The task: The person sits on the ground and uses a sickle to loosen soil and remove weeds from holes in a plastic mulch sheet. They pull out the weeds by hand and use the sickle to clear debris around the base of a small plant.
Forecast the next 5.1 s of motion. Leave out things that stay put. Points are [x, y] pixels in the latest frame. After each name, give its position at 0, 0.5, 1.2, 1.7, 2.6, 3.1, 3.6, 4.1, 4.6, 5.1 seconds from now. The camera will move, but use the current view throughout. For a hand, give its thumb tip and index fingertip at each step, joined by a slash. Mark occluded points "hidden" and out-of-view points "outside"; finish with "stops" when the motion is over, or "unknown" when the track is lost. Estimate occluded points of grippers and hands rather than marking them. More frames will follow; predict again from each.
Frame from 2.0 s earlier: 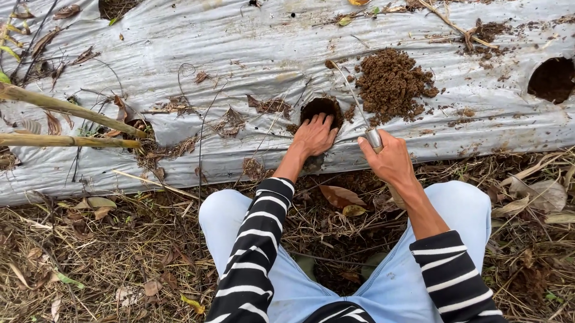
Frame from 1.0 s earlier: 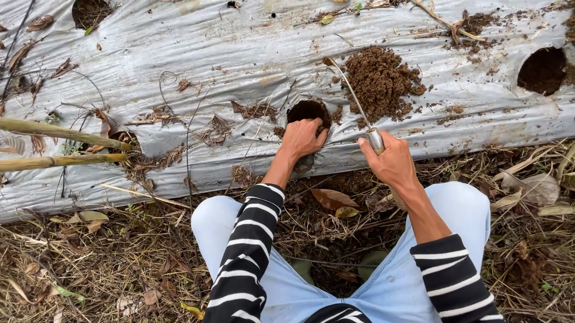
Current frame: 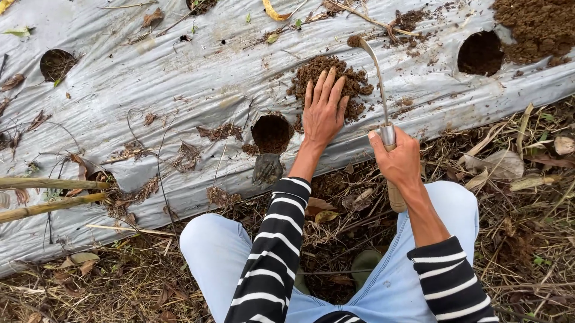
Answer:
sickle with wooden handle: [387, 133] [376, 136] [314, 168] [330, 164] [316, 179] [313, 171] [330, 168] [339, 154] [331, 136] [338, 144]
left hand: [346, 95]/[343, 77] [348, 128]/[329, 88] [318, 175]/[306, 137] [311, 180]/[309, 140] [310, 188]/[309, 143] [307, 191]/[308, 145] [308, 189]/[309, 146] [308, 184]/[310, 142] [314, 177]/[315, 139] [313, 175]/[313, 139]
right hand: [375, 133]/[381, 146] [363, 138]/[370, 148] [308, 180]/[318, 158] [321, 170]/[331, 164] [303, 185]/[318, 179] [303, 174]/[315, 173] [323, 168]/[329, 179] [333, 154]/[340, 166] [320, 137]/[346, 146] [329, 141]/[350, 164]

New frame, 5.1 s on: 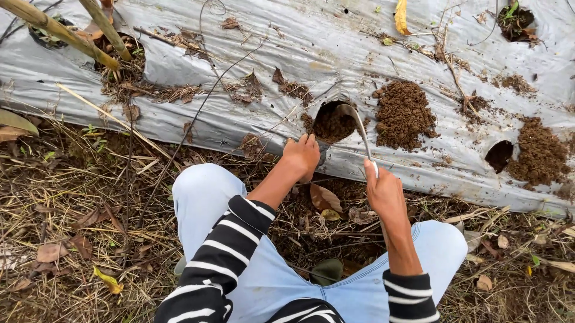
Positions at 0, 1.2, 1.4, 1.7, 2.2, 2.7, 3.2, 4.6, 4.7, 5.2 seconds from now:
sickle with wooden handle: [372, 167] [361, 176] [359, 179] [353, 178] [369, 185] [359, 193] [351, 192] [373, 184] [360, 175] [344, 173]
right hand: [370, 161]/[368, 186] [353, 176]/[350, 194] [356, 175]/[349, 195] [349, 174]/[347, 194] [365, 182]/[357, 200] [358, 187]/[354, 206] [346, 188]/[348, 204] [372, 178]/[366, 196] [357, 169]/[352, 185] [337, 168]/[338, 184]

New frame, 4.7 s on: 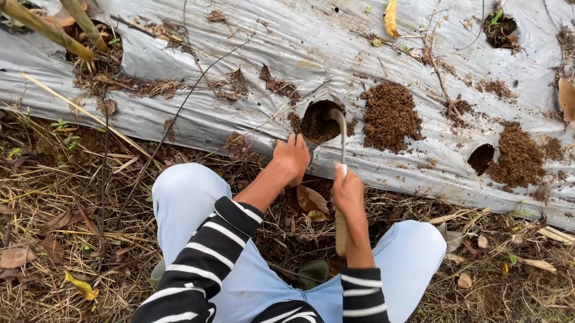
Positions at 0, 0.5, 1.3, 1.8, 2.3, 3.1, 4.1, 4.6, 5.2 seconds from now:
sickle with wooden handle: [343, 170] [328, 169] [328, 185] [329, 184] [311, 164] [300, 157] [286, 152] [301, 159] [293, 149]
left hand: [290, 172]/[303, 143] [286, 172]/[301, 141] [283, 170]/[295, 139] [272, 168]/[282, 138] [267, 162]/[269, 129] [256, 162]/[257, 127] [246, 158]/[247, 120] [249, 151]/[252, 117] [247, 148]/[249, 116]
right hand: [340, 166]/[335, 180] [321, 164]/[321, 180] [323, 181]/[325, 196] [326, 179]/[320, 195] [310, 161]/[301, 173] [299, 156]/[291, 167] [284, 150]/[277, 163] [302, 156]/[292, 171] [293, 145]/[284, 158]

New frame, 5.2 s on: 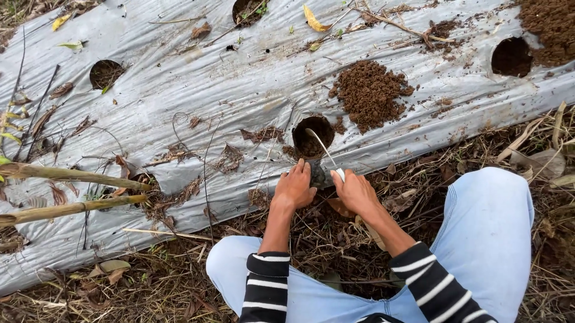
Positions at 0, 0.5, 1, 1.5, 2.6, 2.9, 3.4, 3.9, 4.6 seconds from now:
sickle with wooden handle: [341, 175] [371, 159] [370, 158] [365, 158] [369, 158] [368, 160] [371, 159] [386, 152] [424, 138]
left hand: [314, 192]/[306, 165] [320, 153]/[320, 145] [315, 149]/[306, 143] [319, 145]/[309, 140] [313, 149]/[305, 155] [313, 152]/[304, 156] [310, 151]/[303, 153] [310, 132]/[305, 143] [376, 99]/[374, 88]
right hand: [332, 173]/[341, 186] [364, 157]/[371, 175] [361, 155]/[369, 174] [357, 156]/[362, 171] [361, 156]/[365, 169] [360, 157]/[365, 171] [363, 156]/[368, 169] [378, 149]/[379, 163] [416, 135]/[406, 153]

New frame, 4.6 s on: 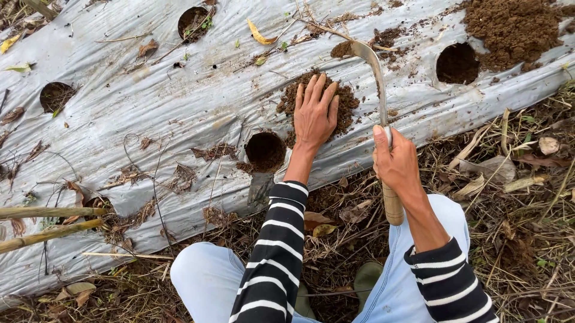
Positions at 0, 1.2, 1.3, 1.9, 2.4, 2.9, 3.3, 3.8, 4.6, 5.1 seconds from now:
sickle with wooden handle: [386, 133] [361, 171] [353, 177] [311, 216] [274, 206] [217, 208] [197, 225] [176, 213] [195, 191] [192, 177]
long thin dark twig: [156, 203] [156, 203] [156, 203] [156, 203] [156, 203] [168, 211] hidden hidden hidden hidden
left hand: [336, 95]/[335, 84] [312, 169]/[313, 167] [311, 176]/[308, 169] [287, 211]/[274, 203] [260, 195]/[206, 199] [236, 184]/[238, 185] [266, 168]/[266, 151] [264, 183]/[262, 178] [228, 187]/[227, 181] [207, 217]/[206, 215]
right hand: [377, 131]/[372, 149] [345, 159]/[351, 177] [338, 162]/[346, 181] [300, 192]/[320, 203] [286, 181]/[306, 194] [254, 178]/[266, 197] [242, 198]/[249, 217] [232, 184]/[236, 204] [225, 180]/[233, 186] [217, 177]/[225, 165]

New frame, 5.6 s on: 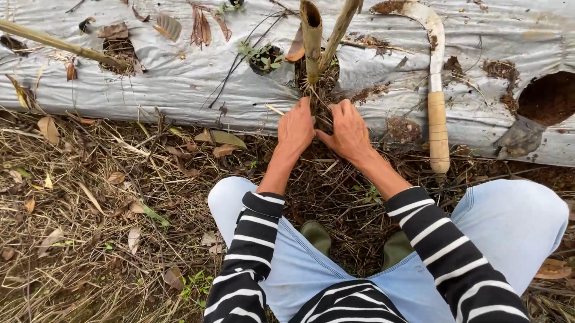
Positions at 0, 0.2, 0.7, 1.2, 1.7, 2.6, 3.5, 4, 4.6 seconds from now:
sickle with wooden handle: [436, 83] [436, 83] [436, 83] [436, 83] [436, 83] [436, 83] [398, 90] [389, 66] [400, 72]
curled dry brown leaf: [297, 45] [297, 45] [297, 45] [297, 45] [297, 45] [297, 45] [297, 45] [318, 41] [306, 51]
left hand: [308, 117]/[304, 106] [309, 128]/[310, 124] [316, 130]/[316, 112] [326, 142]/[330, 132] [355, 164]/[355, 147] [369, 168]/[360, 161] [288, 108]/[277, 100] [318, 78]/[314, 79] [324, 86]/[323, 85]
right hand: [316, 129]/[330, 108] [327, 134]/[328, 129] [385, 143]/[381, 128] [345, 130]/[335, 128] [395, 171]/[392, 174] [382, 154]/[380, 159] [366, 98]/[379, 99] [391, 82]/[410, 88] [404, 81]/[423, 82]

